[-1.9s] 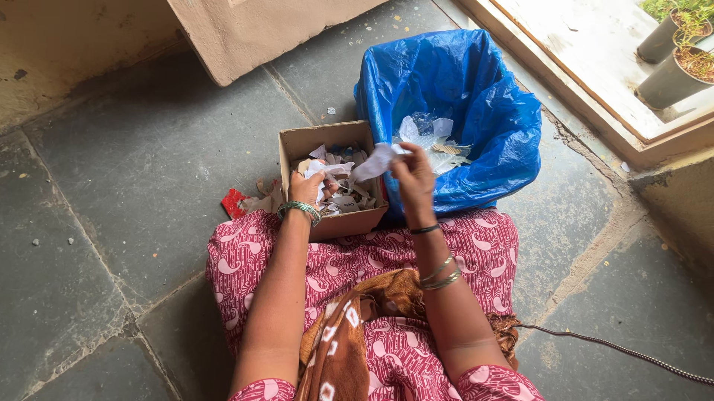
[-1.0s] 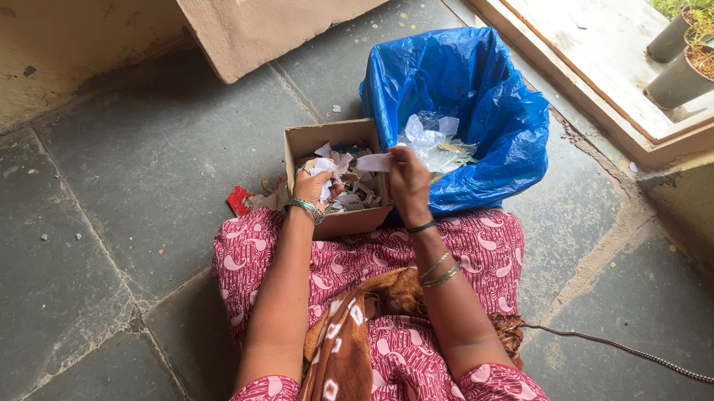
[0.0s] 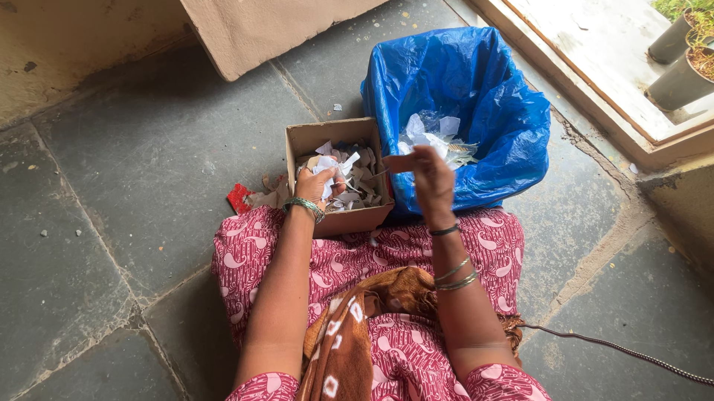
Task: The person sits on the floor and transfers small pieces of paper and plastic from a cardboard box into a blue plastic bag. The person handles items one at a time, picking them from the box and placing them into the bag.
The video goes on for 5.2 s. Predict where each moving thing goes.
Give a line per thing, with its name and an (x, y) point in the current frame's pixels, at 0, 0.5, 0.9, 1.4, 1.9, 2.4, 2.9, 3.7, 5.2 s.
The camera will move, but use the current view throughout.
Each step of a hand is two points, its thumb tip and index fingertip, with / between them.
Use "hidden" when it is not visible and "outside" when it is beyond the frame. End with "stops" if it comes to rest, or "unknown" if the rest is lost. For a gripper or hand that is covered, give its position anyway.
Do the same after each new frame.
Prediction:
small cardboard box: (338, 177) (338, 177) (338, 177) (338, 177) (338, 177) (338, 177) (338, 177) (338, 177) (355, 167)
small brown cardboard piece: (399, 164) (441, 155) stops
beige cardboard scrap: hidden (335, 172) (353, 163) (437, 146) (421, 147) stops
clear plastic scrap: hidden hidden hidden hidden hidden (355, 165) (343, 172) (426, 156) hidden
left hand: (333, 168)/(333, 160) (347, 176)/(345, 166) (348, 176)/(350, 170) (344, 170)/(348, 168) (346, 174)/(353, 171) (331, 161)/(338, 160) (326, 161)/(332, 161) (327, 160)/(334, 155) (359, 166)/(331, 146)
right hand: (414, 159)/(415, 148) (360, 171)/(360, 161) (365, 160)/(364, 158) (440, 152)/(444, 141) (362, 160)/(363, 155) (389, 169)/(387, 152) (348, 182)/(342, 174) (464, 157)/(457, 135) (409, 170)/(411, 160)

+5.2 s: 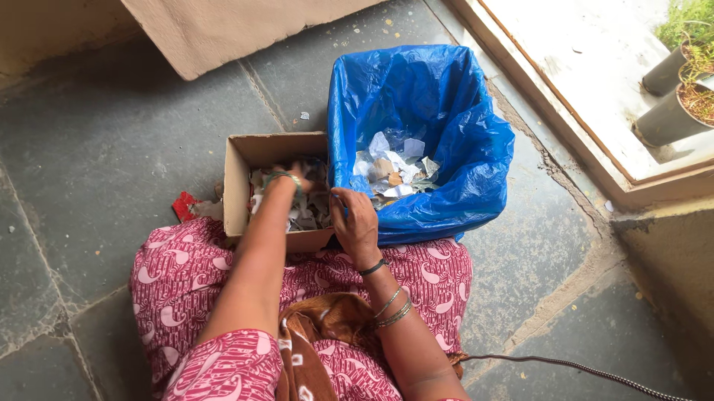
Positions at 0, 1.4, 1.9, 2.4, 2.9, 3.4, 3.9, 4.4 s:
small cardboard box: (281, 192) (261, 203) (271, 196) stops
tan cardboard piece: hidden hidden hidden (317, 181) (372, 186) (372, 186) hidden hidden
corrugated cardboard piece: hidden hidden hidden hidden (290, 160) (316, 163) (369, 187) hidden
left hand: (313, 180)/(288, 157) (264, 183)/(263, 173) (263, 183)/(266, 174) (269, 181)/(264, 169) (270, 188)/(271, 173) stops
right hand: (334, 200)/(335, 191) (304, 220)/(300, 213) (290, 207)/(288, 202) (324, 203)/(325, 191) (302, 176)/(305, 164) (327, 162)/(328, 147) (291, 179)/(292, 160) (359, 179)/(363, 162)

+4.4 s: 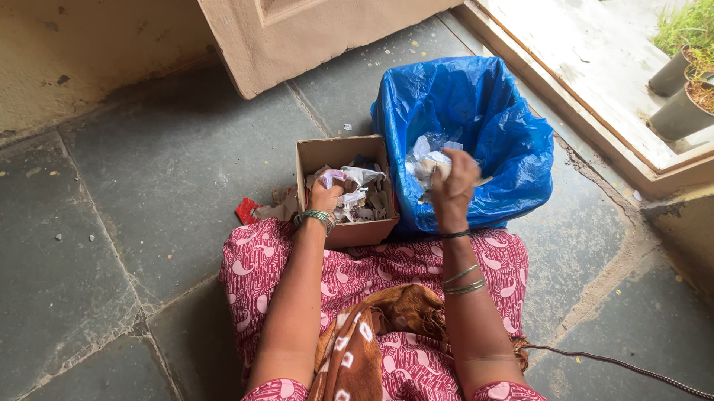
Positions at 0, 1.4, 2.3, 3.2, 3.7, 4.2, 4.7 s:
handful of white and lilac scraps: (334, 177) (336, 176) (333, 175) (352, 178) (355, 180) (341, 183) hidden
lilac paper scrap: hidden hidden (332, 173) (360, 166) (429, 164) hidden hidden
left hand: (343, 189)/(344, 176) (344, 187)/(343, 172) (342, 183)/(336, 170) (356, 189)/(360, 180) (355, 189)/(358, 181) (354, 188)/(360, 180) (358, 192)/(361, 186)
right hand: (437, 168)/(442, 152) (393, 171)/(388, 159) (401, 181)/(398, 173) (380, 166)/(377, 164) (428, 167)/(431, 153) (402, 163)/(400, 156) (354, 188)/(350, 181)

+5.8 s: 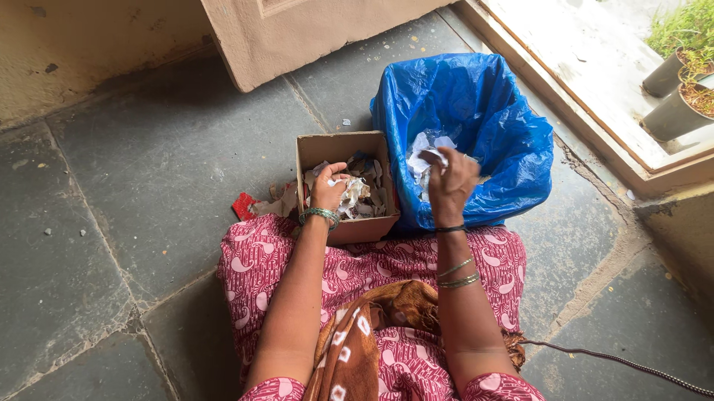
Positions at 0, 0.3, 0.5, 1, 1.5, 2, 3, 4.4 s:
right hand: (438, 161)/(440, 150) (360, 188)/(377, 162) (348, 192)/(361, 167) (357, 186)/(361, 164) (371, 179)/(373, 168) (371, 177)/(371, 170) (380, 183)/(376, 179) (387, 176)/(387, 165)

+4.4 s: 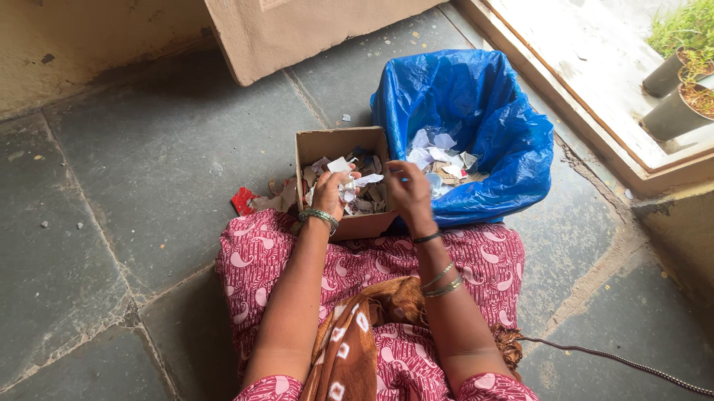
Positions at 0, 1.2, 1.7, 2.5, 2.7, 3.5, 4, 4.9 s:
left hand: (344, 170)/(352, 166) (345, 163)/(355, 166) (351, 175)/(350, 163) (337, 162)/(350, 162) (346, 168)/(350, 163) (351, 176)/(349, 167) (331, 161)/(350, 167) (330, 161)/(348, 149)
right hand: (389, 174)/(389, 162) (418, 159)/(420, 147) (377, 175)/(369, 167) (363, 184)/(360, 175) (370, 177)/(368, 172) (390, 178)/(387, 167) (446, 165)/(448, 156) (370, 176)/(371, 172)

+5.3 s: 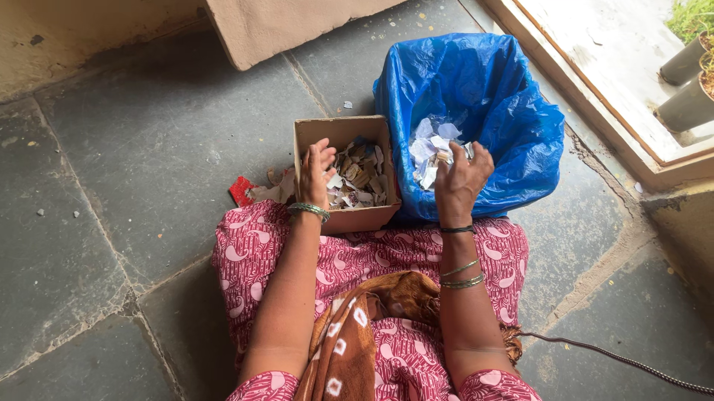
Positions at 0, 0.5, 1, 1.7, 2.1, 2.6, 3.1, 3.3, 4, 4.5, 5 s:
colorful printed wrapper scrap: hidden hidden hidden (347, 137) (336, 146) (335, 148) (349, 161) (352, 161) hidden hidden hidden
ribbed cardboard scrap: hidden hidden hidden hidden hidden hidden hidden hidden (384, 154) (465, 150) (465, 150)
bunch of scraps with blue wrapper: hidden hidden hidden (335, 147) (322, 160) (323, 163) (332, 168) (335, 169) (334, 168) (343, 169) (336, 166)
left hand: (315, 146)/(326, 140) (362, 181)/(349, 149) (350, 177)/(358, 161) (342, 157)/(341, 147) (331, 165)/(325, 157) (334, 168)/(329, 161) (343, 175)/(338, 168) (345, 178)/(340, 169) (341, 178)/(341, 171) (351, 176)/(348, 168) (346, 171)/(343, 163)
right hand: (446, 163)/(453, 147) (361, 222)/(355, 202) (372, 219)/(364, 207) (364, 219)/(354, 209) (365, 211)/(358, 196) (408, 188)/(405, 182) (370, 173)/(366, 161) (369, 170)/(363, 160) (390, 163)/(387, 153) (369, 182)/(369, 167) (381, 181)/(379, 171)

